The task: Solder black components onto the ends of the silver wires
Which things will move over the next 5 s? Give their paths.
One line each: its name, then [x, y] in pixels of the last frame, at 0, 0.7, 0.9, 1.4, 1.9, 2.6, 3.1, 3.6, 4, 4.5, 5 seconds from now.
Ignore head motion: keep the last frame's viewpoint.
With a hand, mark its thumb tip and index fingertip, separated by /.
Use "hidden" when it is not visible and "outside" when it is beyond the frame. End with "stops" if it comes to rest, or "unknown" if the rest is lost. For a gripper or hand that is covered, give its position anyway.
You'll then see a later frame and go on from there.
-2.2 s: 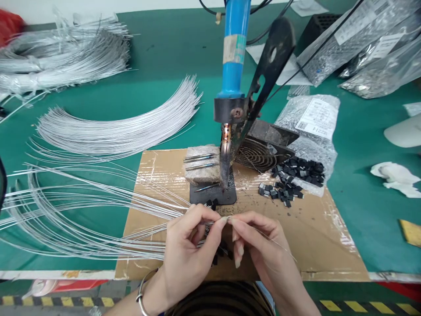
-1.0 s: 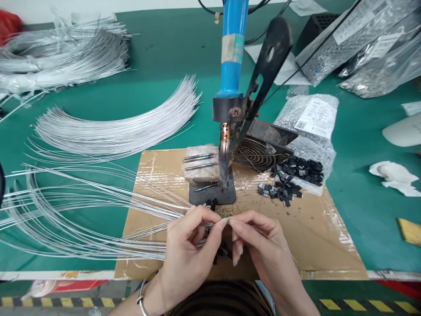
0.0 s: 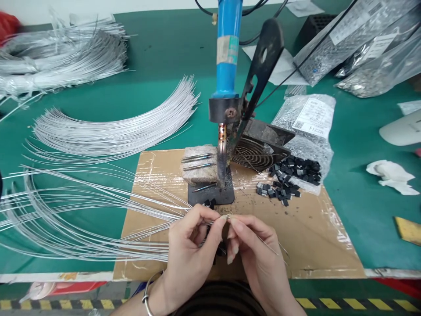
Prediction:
pair of silver wires: [124, 196] [119, 195] [123, 196] [122, 196] [124, 197] [126, 197] [124, 193] [125, 188] stops
small black component: hidden [281, 199] [280, 201] [270, 209] [231, 222] [231, 222] [228, 210] [224, 201] [223, 196] stops
thin solder wire: [268, 245] [329, 253] [325, 254] [316, 244] [277, 243] [274, 246] [265, 236] [261, 242] [261, 236] [261, 232] [262, 233]
left hand: [223, 220]/[222, 228] [216, 216]/[219, 218] [216, 213]/[219, 216] [215, 214]/[215, 219] [224, 219]/[222, 229] [226, 220]/[226, 231] [221, 209]/[221, 218] [219, 201]/[217, 210] [217, 197]/[215, 203] [217, 192]/[216, 198] [215, 193]/[216, 199]
right hand: [235, 222]/[229, 224] [287, 202]/[292, 202] [284, 204]/[287, 203] [271, 212]/[272, 210] [233, 213]/[233, 219] [236, 214]/[232, 219] [258, 216]/[251, 219] [238, 214]/[242, 227] [235, 210]/[242, 222] [235, 206]/[243, 220] [236, 205]/[242, 221]

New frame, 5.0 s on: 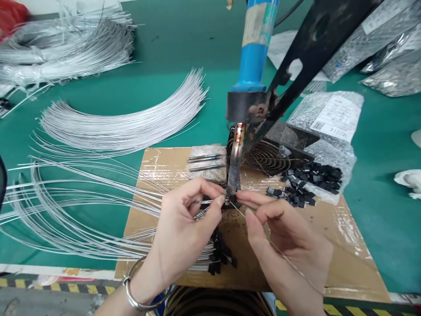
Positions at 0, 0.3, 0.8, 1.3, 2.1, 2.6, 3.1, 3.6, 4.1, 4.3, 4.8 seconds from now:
thin solder wire: [278, 249] [277, 250] [276, 253] [275, 252] [273, 252] [273, 252] [273, 253] [274, 253] [272, 254] stops
right hand: [247, 214]/[255, 233] [247, 212]/[255, 232] [245, 217]/[253, 232] [245, 217]/[250, 230] [242, 216]/[248, 229] [243, 217]/[248, 230] [243, 215]/[248, 229] [242, 216]/[247, 228] [243, 217]/[246, 230] [242, 217]/[245, 228] [243, 215]/[242, 225]

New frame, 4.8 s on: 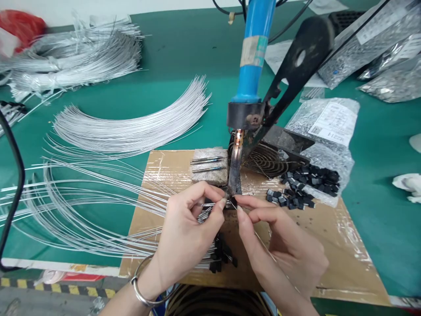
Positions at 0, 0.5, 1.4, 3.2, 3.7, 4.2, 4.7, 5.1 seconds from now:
thin solder wire: [268, 252] [269, 253] [269, 253] [372, 260] [368, 256] [366, 259] [366, 258] [312, 269]
pair of silver wires: hidden hidden hidden hidden [85, 157] [81, 164] [58, 180] [120, 184]
left hand: [224, 202]/[226, 210] [225, 202]/[227, 210] [223, 203]/[227, 213] [174, 142]/[174, 144] [157, 132]/[160, 134] [158, 137]/[159, 140] [124, 151]/[118, 155] [183, 225]/[179, 235]
right hand: [243, 214]/[243, 224] [242, 215]/[243, 223] [243, 214]/[242, 223] [349, 215]/[313, 210] [339, 209]/[312, 212] [332, 209]/[311, 212] [331, 212]/[313, 214] [279, 243]/[269, 244]

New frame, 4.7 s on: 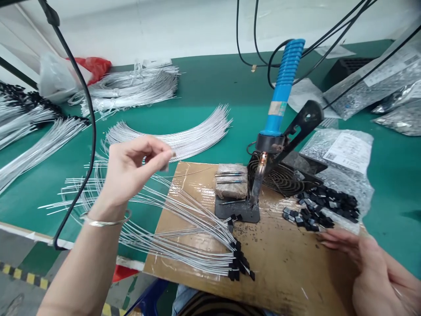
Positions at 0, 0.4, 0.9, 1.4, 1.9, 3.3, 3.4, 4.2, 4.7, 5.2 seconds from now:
thin solder wire: [396, 290] [333, 284] [301, 273] [296, 272] [299, 271] [306, 259] [307, 261] [294, 260] [295, 259] [297, 263]
pair of silver wires: [139, 174] [166, 183] [167, 195] [167, 196] [164, 200] [175, 194] stops
left hand: [177, 159]/[174, 161] [211, 226]/[206, 234] [217, 228]/[212, 237] [222, 231]/[217, 242] [231, 240]/[232, 248] [248, 237]/[249, 251] [248, 236]/[247, 250] [245, 234]/[242, 247] [247, 235]/[242, 250] [245, 232]/[244, 248]
right hand: [354, 236]/[334, 237] [299, 255]/[289, 256] [265, 246]/[263, 259] [259, 247]/[263, 264] [261, 247]/[264, 263] [306, 237]/[270, 242] [291, 233]/[267, 240] [257, 237]/[250, 237] [259, 238]/[254, 243] [261, 236]/[254, 240]

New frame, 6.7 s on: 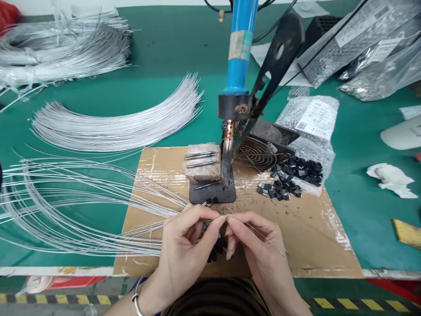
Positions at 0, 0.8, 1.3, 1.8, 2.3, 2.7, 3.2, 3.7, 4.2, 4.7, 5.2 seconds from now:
thin solder wire: [267, 241] [267, 238] [266, 239] [267, 237] [267, 241] [312, 228] [333, 239] [336, 241] [282, 237] stops
small black component: hidden hidden hidden hidden hidden hidden [283, 197] [289, 206] [239, 216] stops
left hand: [218, 218]/[221, 228] [219, 220]/[223, 228] [220, 219]/[223, 226] [221, 221]/[224, 231] [221, 219]/[222, 228] [217, 215]/[219, 215] [218, 215]/[220, 219] [219, 214]/[221, 219] [221, 216]/[222, 223] [223, 217]/[226, 224] [225, 219]/[225, 225]
right hand: [231, 219]/[228, 228] [233, 219]/[229, 225] [234, 219]/[229, 226] [233, 219]/[231, 229] [234, 219]/[229, 224] [310, 205]/[277, 206] [286, 198]/[290, 196] [284, 210]/[289, 202] [241, 219]/[236, 209] [239, 219]/[236, 209] [238, 222]/[235, 212]

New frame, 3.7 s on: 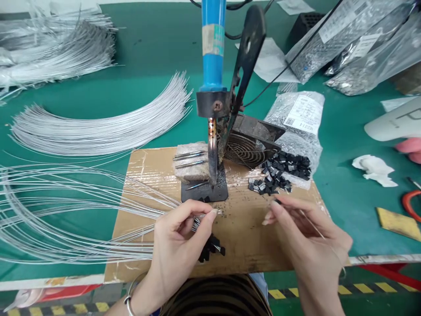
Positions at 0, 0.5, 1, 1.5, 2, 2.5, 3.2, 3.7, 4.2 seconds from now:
thin solder wire: [321, 233] [269, 233] [268, 233] [268, 233] [266, 234] [266, 235] [266, 233] [269, 230] [256, 233]
small black component: [278, 202] [228, 215] [228, 215] [226, 216] [224, 220] [225, 220] [224, 218] [222, 211] [217, 200]
left hand: [210, 213]/[212, 219] [212, 215]/[213, 223] [213, 217]/[216, 224] [215, 218]/[215, 224] [218, 218]/[216, 228] [218, 218]/[217, 227] [218, 218]/[219, 227] [215, 210]/[216, 219] [211, 202]/[209, 209]
right hand: [273, 205]/[278, 198] [230, 217]/[225, 208] [229, 217]/[225, 208] [228, 220]/[224, 211] [227, 224]/[223, 215] [227, 224]/[222, 215] [228, 220]/[223, 212] [251, 210]/[230, 198] [239, 208]/[241, 226]

